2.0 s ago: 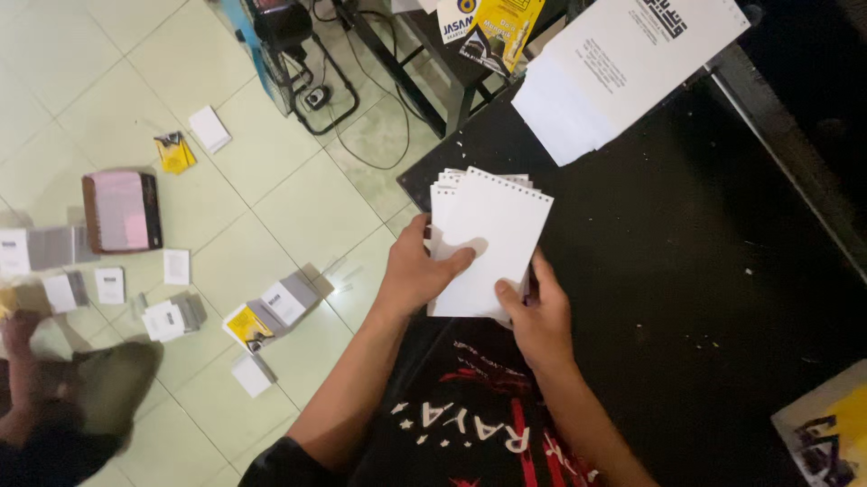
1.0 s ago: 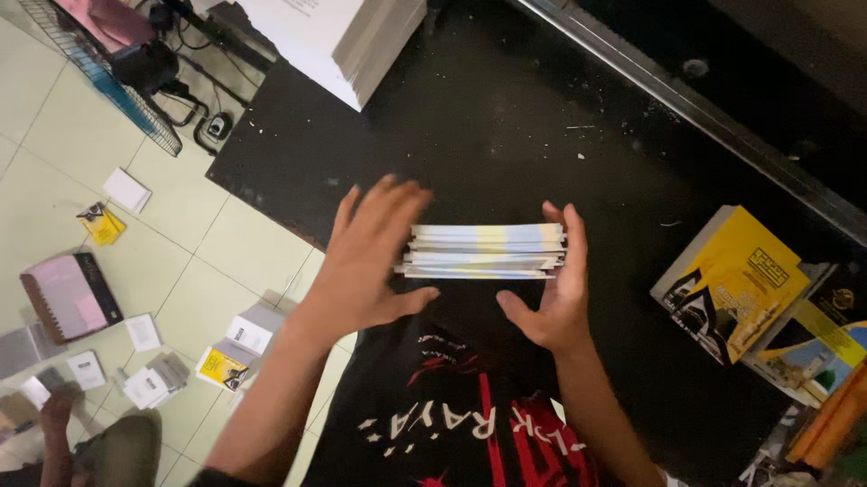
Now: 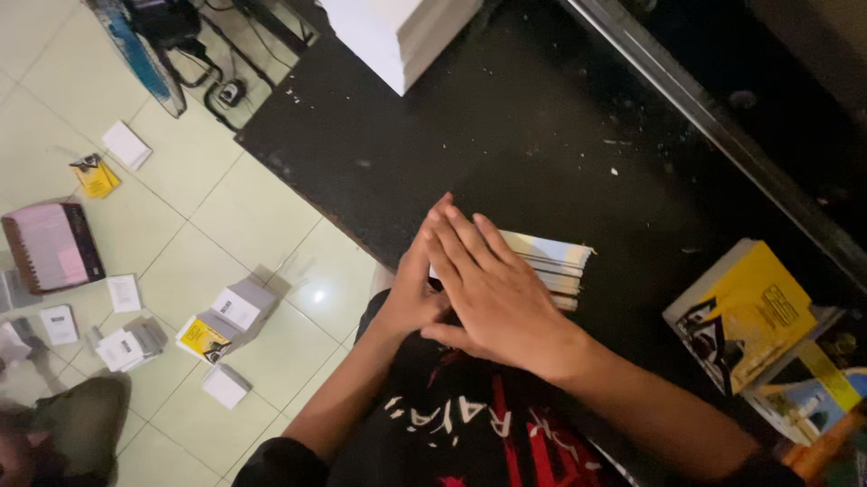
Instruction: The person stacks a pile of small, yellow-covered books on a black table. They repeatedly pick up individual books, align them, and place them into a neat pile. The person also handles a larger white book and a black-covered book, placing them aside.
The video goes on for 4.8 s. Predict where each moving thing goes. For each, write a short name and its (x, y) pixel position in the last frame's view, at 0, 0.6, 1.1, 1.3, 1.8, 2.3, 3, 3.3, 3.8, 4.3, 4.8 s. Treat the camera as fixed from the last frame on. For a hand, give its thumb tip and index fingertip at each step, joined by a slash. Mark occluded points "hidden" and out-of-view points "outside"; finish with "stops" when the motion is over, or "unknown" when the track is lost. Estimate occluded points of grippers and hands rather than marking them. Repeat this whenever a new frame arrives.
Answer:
stack of black, blue and yellow covers: (528, 268) (551, 289) (524, 280) (531, 289) (528, 292) (500, 276) (510, 285) (509, 349) (354, 196) (313, 144) (312, 134)
left hand: (470, 271)/(447, 204) (550, 282)/(579, 251) (507, 323)/(508, 174) (538, 322)/(535, 225) (523, 320)/(528, 249) (506, 315)/(570, 286) (484, 268)/(510, 244) (500, 291)/(493, 301) (268, 212)/(208, 105) (256, 147)/(216, 126) (267, 131)/(257, 90)
right hand: (424, 329)/(422, 231) (511, 292)/(569, 259) (529, 307)/(574, 274) (522, 320)/(576, 279) (524, 380)/(606, 292) (513, 309)/(564, 281) (510, 309)/(554, 273) (577, 295)/(533, 243) (362, 194)/(367, 140) (299, 109)/(296, 67) (273, 175)/(310, 119)

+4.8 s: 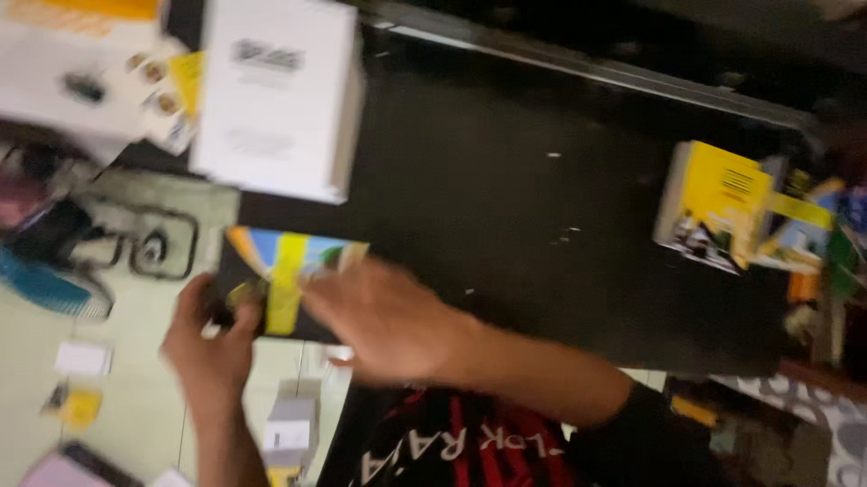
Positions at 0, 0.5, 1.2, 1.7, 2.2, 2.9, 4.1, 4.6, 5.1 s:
bunch of yellow booklet covers: (718, 206) (718, 206) (691, 202) (681, 198) (636, 202) (597, 258) (456, 134) (420, 89) (425, 87)
left hand: (247, 305)/(213, 276) (550, 272)/(544, 235) (714, 210)/(693, 188) (693, 208)/(674, 189) (640, 221)/(654, 201) (614, 261)/(613, 249) (471, 271)/(441, 242) (465, 306)/(447, 264) (455, 298)/(445, 265)
right hand: (302, 365)/(299, 294) (742, 285)/(759, 280) (728, 257)/(743, 243) (721, 257)/(743, 239) (691, 267)/(754, 231) (597, 255)/(616, 238) (482, 173)/(505, 139) (433, 122)/(458, 99) (436, 113)/(464, 85)

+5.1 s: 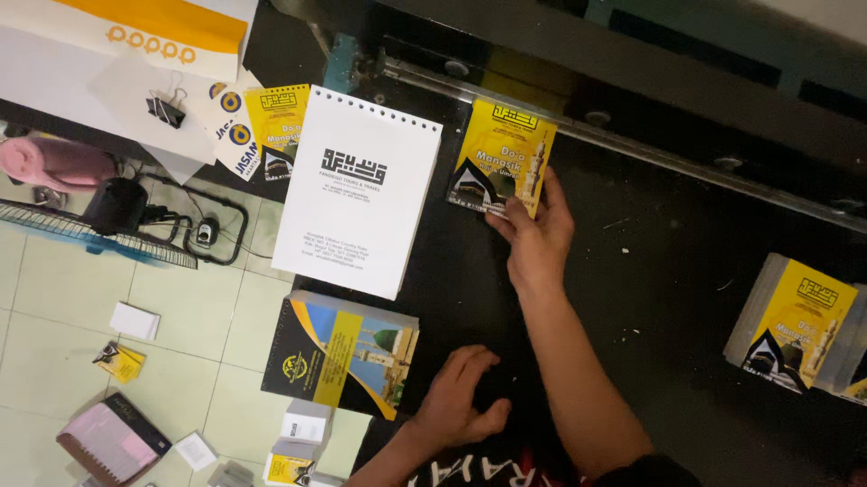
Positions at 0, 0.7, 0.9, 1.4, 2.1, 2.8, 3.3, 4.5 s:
bunch of yellow booklet covers: (501, 158) (502, 161) (501, 161) (503, 162) (505, 161) (499, 159) (550, 230) outside
left hand: (503, 401)/(497, 361) (501, 400)/(499, 365) (503, 398)/(500, 366) (510, 400)/(510, 377) (505, 395)/(507, 381) (505, 395)/(505, 386) (506, 394)/(511, 383) outside
right hand: (513, 200)/(546, 170) (509, 205)/(540, 165) (511, 200)/(542, 163) (509, 203)/(540, 163) (510, 202)/(540, 160) (508, 194)/(547, 162) (546, 288)/(593, 245) outside

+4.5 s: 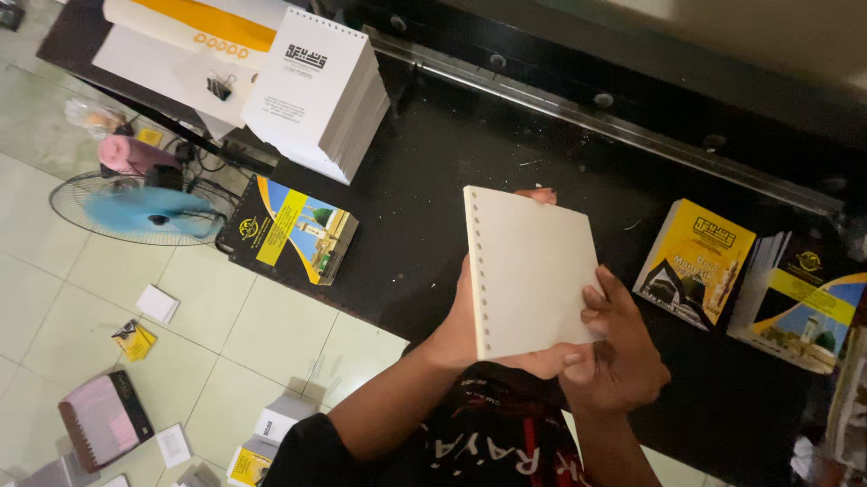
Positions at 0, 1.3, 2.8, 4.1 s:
bunch of yellow booklet covers: (534, 273) (411, 268) (407, 288) (407, 288)
bunch of yellow booklet covers: (694, 264) (694, 264) (670, 255) (553, 234)
left hand: (572, 350)/(534, 204) (490, 304)/(444, 259) (644, 265)/(641, 247) (558, 248)/(557, 232)
right hand: (578, 354)/(589, 317) (704, 372)/(726, 355) (676, 331)/(724, 312) (568, 283)/(610, 258)

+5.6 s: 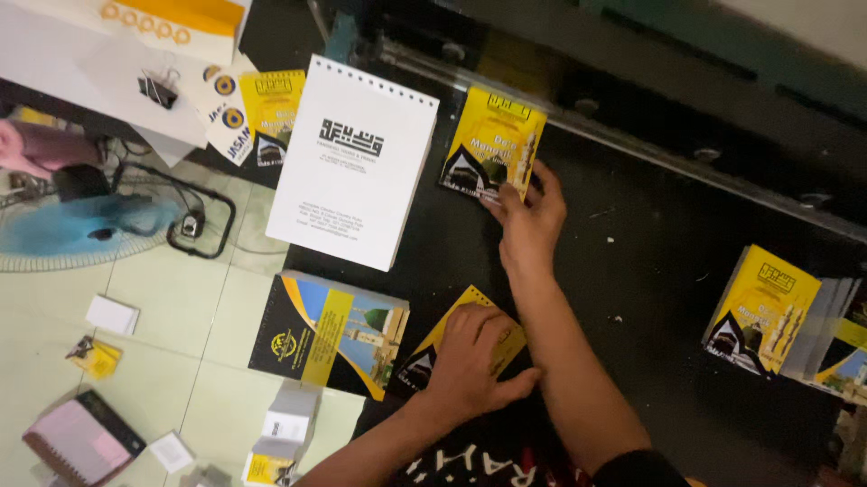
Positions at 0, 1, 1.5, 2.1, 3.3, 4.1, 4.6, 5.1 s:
bunch of yellow booklet covers: (493, 146) (510, 288) (472, 342) (465, 337) stops
bunch of yellow booklet covers: (761, 311) (761, 311) (761, 311) (741, 301) (702, 284) (653, 362) (649, 390) (626, 332)
left hand: (541, 369)/(512, 327) (493, 368)/(487, 337) (519, 419)/(487, 369) (748, 325)/(734, 297) (707, 328)/(702, 305) (669, 401)/(672, 387) (672, 408)/(658, 399) (669, 396)/(670, 371)
right hand: (505, 187)/(531, 163) (533, 374)/(563, 327) (669, 418)/(681, 394) (776, 393)/(818, 379) (763, 394)/(824, 389) (648, 381)/(672, 375) (642, 382)/(657, 386) (646, 399)/(699, 369)

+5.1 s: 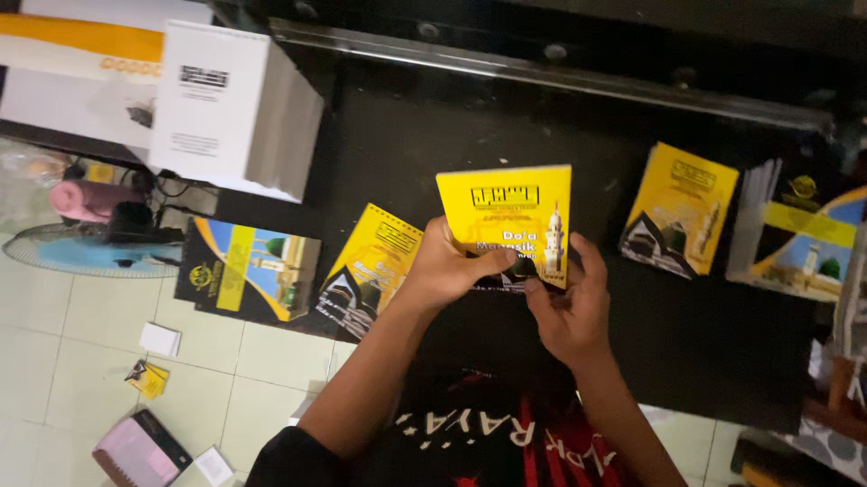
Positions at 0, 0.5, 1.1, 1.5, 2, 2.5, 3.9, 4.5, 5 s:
bunch of yellow booklet covers: (508, 226) (415, 141) (381, 92) (384, 91) (382, 90) (383, 113) (396, 272) stops
bunch of yellow booklet covers: (680, 210) (680, 210) (680, 210) (680, 210) (680, 210) (680, 210) (680, 210) (674, 205) (560, 230)
left hand: (516, 257)/(515, 233) (400, 255)/(367, 220) (397, 269)/(383, 241) (400, 271)/(396, 240) (402, 289)/(397, 265) (383, 290)/(369, 265) (643, 215)/(620, 187) (652, 218)/(647, 199) (558, 259)/(570, 224)
right hand: (531, 285)/(570, 242) (430, 181)/(462, 143) (391, 130)/(420, 95) (389, 128)/(420, 93) (387, 129)/(414, 92) (389, 161)/(430, 118) (683, 275)/(736, 256) (679, 274)/(738, 252) (610, 289)/(681, 237)

